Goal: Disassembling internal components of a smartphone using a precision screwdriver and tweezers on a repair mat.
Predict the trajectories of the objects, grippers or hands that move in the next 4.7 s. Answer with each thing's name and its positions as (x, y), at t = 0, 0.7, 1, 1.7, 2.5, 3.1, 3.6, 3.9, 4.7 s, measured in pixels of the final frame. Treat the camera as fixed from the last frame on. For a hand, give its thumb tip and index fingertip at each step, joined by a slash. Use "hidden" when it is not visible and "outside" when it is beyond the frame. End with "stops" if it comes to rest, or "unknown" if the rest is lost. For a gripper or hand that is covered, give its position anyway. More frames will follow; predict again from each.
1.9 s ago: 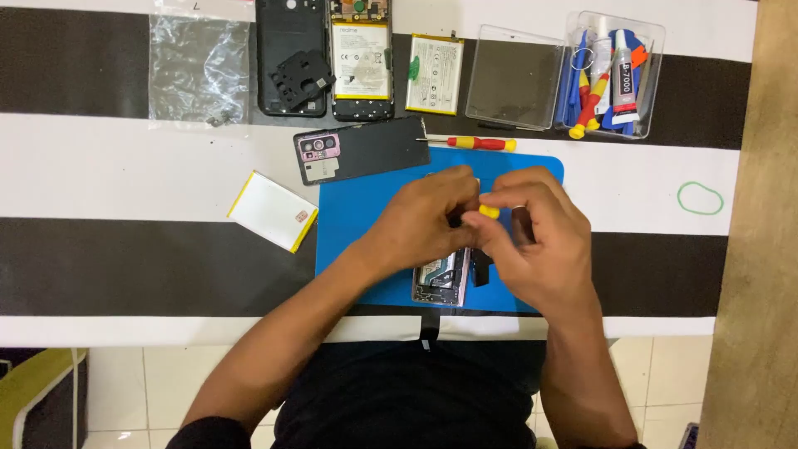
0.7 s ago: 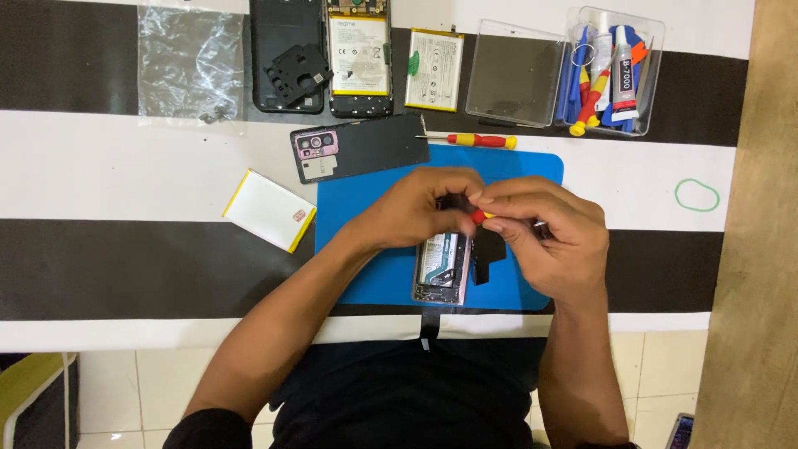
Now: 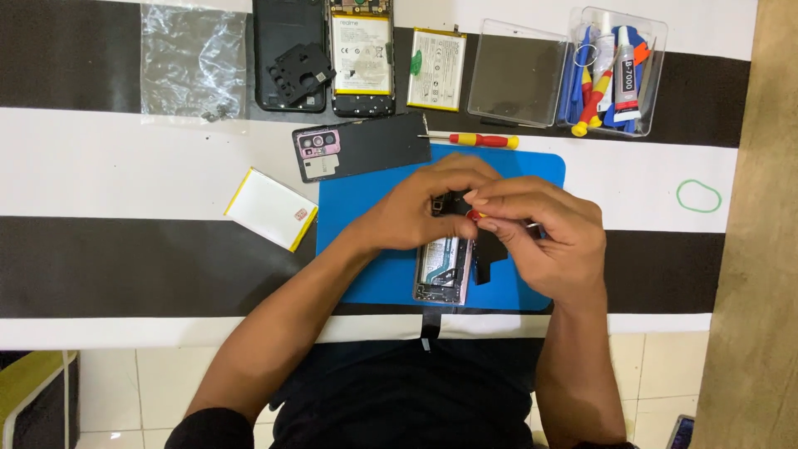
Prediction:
red and yellow precision screwdriver: (475, 216) (471, 215) (467, 215) (471, 215) (473, 210) (434, 154) (430, 159) (433, 161) (439, 183)
metal tweezers: (534, 231) (527, 227) (523, 227) (526, 229) (529, 225) (520, 224) (477, 230) (470, 260) (506, 200)
left hand: (485, 236)/(502, 205) (484, 246)/(508, 169) (486, 252)/(509, 165) (482, 235)/(499, 196) (475, 219)/(482, 211) (441, 158)/(440, 133) (440, 166)/(441, 142) (441, 165)/(442, 145) (448, 196)/(451, 174)
right hand: (475, 209)/(475, 204) (474, 206)/(471, 205) (470, 213)/(467, 209) (476, 208)/(470, 208) (478, 207)/(472, 203) (544, 212)/(528, 215) (490, 221)/(485, 228) (459, 258)/(472, 253) (448, 187)/(464, 143)

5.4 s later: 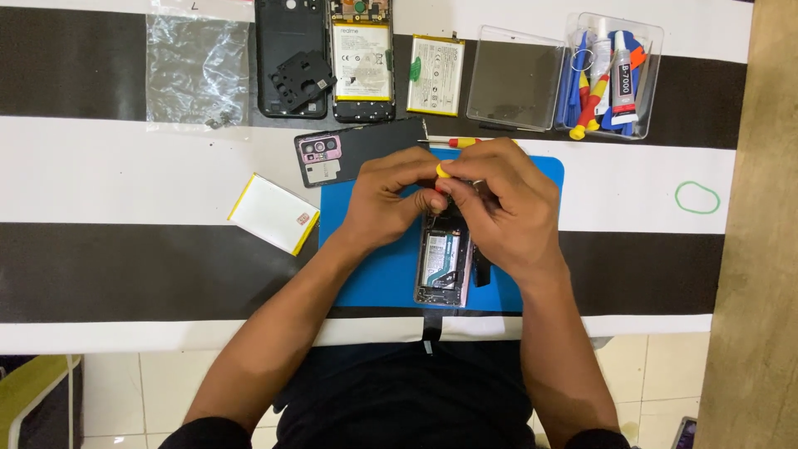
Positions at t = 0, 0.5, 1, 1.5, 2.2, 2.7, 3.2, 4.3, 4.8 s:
red and yellow precision screwdriver: (441, 182) (441, 186) (442, 192) (446, 196) (448, 198) (448, 197) stops
left hand: (449, 195)/(457, 171) (452, 197)/(458, 175) (451, 207)/(459, 183) (448, 203)/(455, 206) (448, 204)/(457, 195) (446, 198)/(459, 183) (443, 200)/(452, 205) (452, 227)/(456, 197) (450, 212)/(462, 197)
right hand: (445, 170)/(443, 165) (448, 171)/(446, 168) (448, 178)/(446, 180) (446, 188)/(446, 190) (448, 185)/(452, 187) (452, 184)/(452, 186) (447, 188)/(450, 188) (439, 189)/(444, 191) (441, 190)/(442, 190)

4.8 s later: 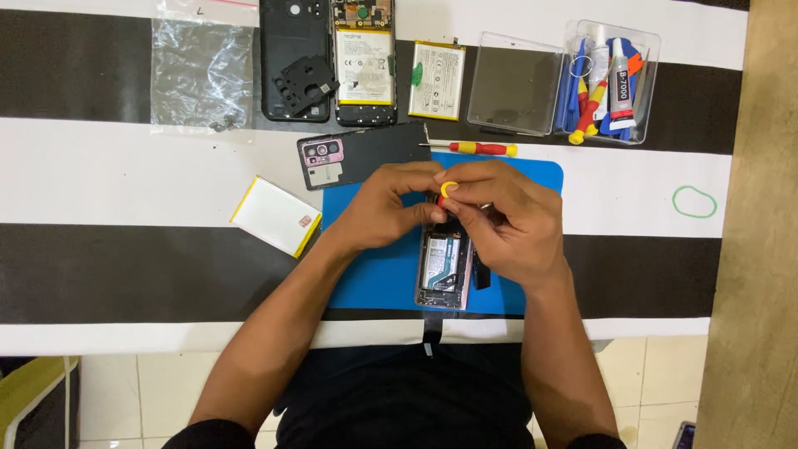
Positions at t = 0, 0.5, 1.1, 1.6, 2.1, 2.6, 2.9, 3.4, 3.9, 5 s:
red and yellow precision screwdriver: (444, 200) (448, 201) (429, 178) (411, 158) (438, 151) (443, 149) (443, 150) (451, 162) (471, 166) (486, 152)
metal tweezers: hidden (533, 220) (495, 227) (550, 198) (529, 164) (540, 139) (545, 146) (537, 167) (512, 181) (514, 172)
left hand: (452, 214)/(463, 199) (453, 213)/(464, 201) (437, 190)/(446, 178) (428, 171)/(432, 147) (457, 176)/(448, 131) (463, 173)/(454, 134) (465, 170)/(454, 134) (468, 185)/(463, 147) (466, 163)/(479, 162) (467, 181)/(481, 164)
right hand: (444, 191)/(445, 191) (533, 212)/(510, 211) (494, 221)/(489, 218) (556, 193)/(552, 189) (536, 150)/(524, 148) (504, 132)/(510, 101) (514, 139)/(517, 111) (478, 165)/(494, 124) (492, 159)/(471, 143) (488, 151)/(510, 106)

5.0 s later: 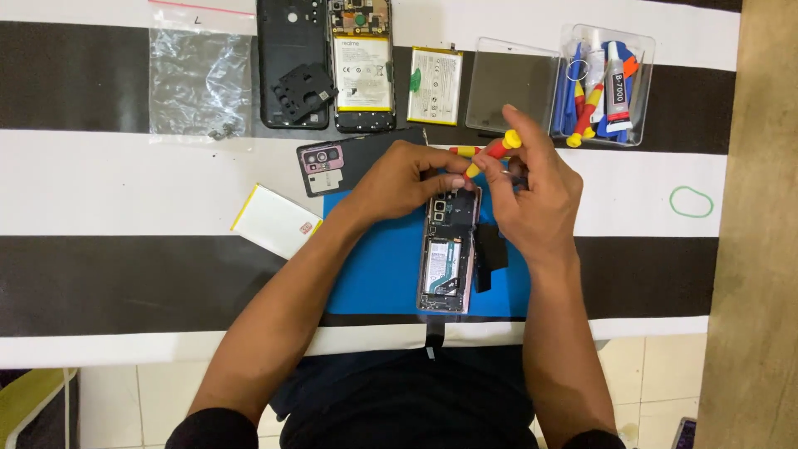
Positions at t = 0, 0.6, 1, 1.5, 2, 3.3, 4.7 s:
red and yellow precision screwdriver: (487, 156) (442, 114) (440, 116) (439, 117) (443, 121) (443, 119) (434, 130)
metal tweezers: (516, 176) (517, 271) (549, 290) (547, 270) (489, 274) (467, 267) (483, 298)
left hand: (468, 185)/(482, 167) (443, 158)/(456, 124) (441, 158)/(452, 130) (438, 157)/(453, 131) (439, 160)/(453, 132) (440, 159)/(453, 134) (449, 157)/(455, 144)
right hand: (489, 155)/(511, 110) (497, 263)/(494, 248) (549, 306)/(539, 281) (527, 253)/(531, 245) (480, 278)/(489, 274) (459, 263)/(458, 270) (474, 303)/(484, 303)

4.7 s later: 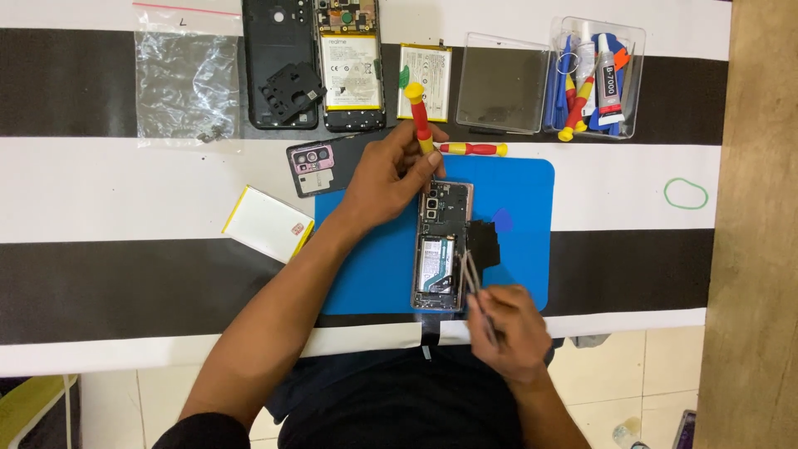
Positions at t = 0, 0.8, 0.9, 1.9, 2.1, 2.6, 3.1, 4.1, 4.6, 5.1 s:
red and yellow precision screwdriver: (423, 128) (418, 128) (416, 126) (414, 124) (408, 120) (398, 113) (411, 129) (402, 133) (395, 126) (397, 128)
metal tweezers: (478, 297) (521, 197) (516, 194) (510, 193) (511, 191) (526, 188) (562, 172) (613, 122) (612, 94) (544, 123)
black motherboard cover with flap: (464, 223) (464, 223) (464, 223) (463, 222) (464, 221) (474, 215) (502, 193) (543, 124) (539, 101) (513, 100)
left hand: (438, 156)/(445, 143) (434, 152)/(441, 135) (430, 149)/(438, 133) (430, 148)/(435, 132) (426, 143)/(431, 128) (417, 137)/(423, 121) (422, 151)/(430, 134) (416, 153)/(426, 136) (409, 145)/(418, 127) (409, 147)/(419, 131)
right hand: (469, 302)/(479, 301) (515, 185)/(511, 190) (510, 184)/(506, 189) (510, 183)/(504, 189) (512, 182)/(506, 187) (528, 177)/(522, 181) (565, 164)/(559, 167) (621, 106)/(614, 110) (611, 79)/(611, 86) (533, 89)/(529, 96)

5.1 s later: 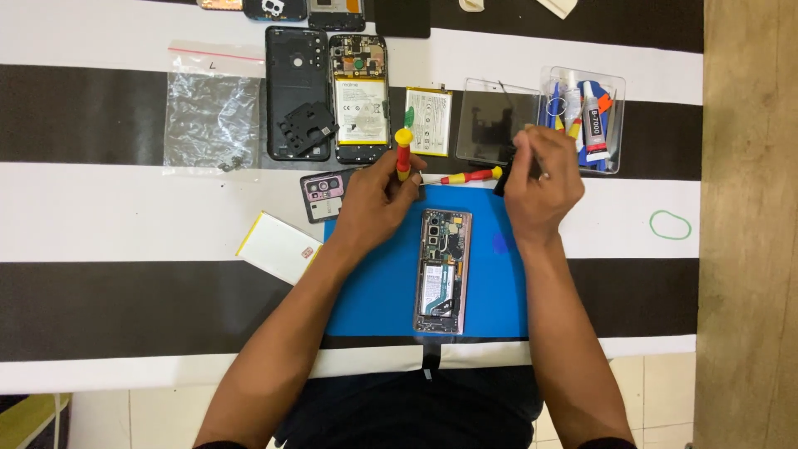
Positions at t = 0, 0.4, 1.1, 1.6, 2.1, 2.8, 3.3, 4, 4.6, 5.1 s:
metal tweezers: (536, 160) (501, 145) (497, 145) (495, 148) (492, 144) (507, 133) (499, 137) (598, 161) (635, 163) (641, 178)
black motherboard cover with flap: (509, 140) (503, 126) (511, 127) (509, 130) (508, 129) (520, 120) (512, 123) (542, 109) (571, 132) (581, 166)
right hand: (526, 130)/(522, 136) (496, 143)/(493, 148) (501, 153)/(487, 159) (494, 156)/(486, 161) (489, 149)/(485, 152) (498, 146)/(497, 139) (492, 148)/(489, 145) (591, 139)/(593, 149) (640, 148)/(637, 156) (651, 171)/(640, 183)

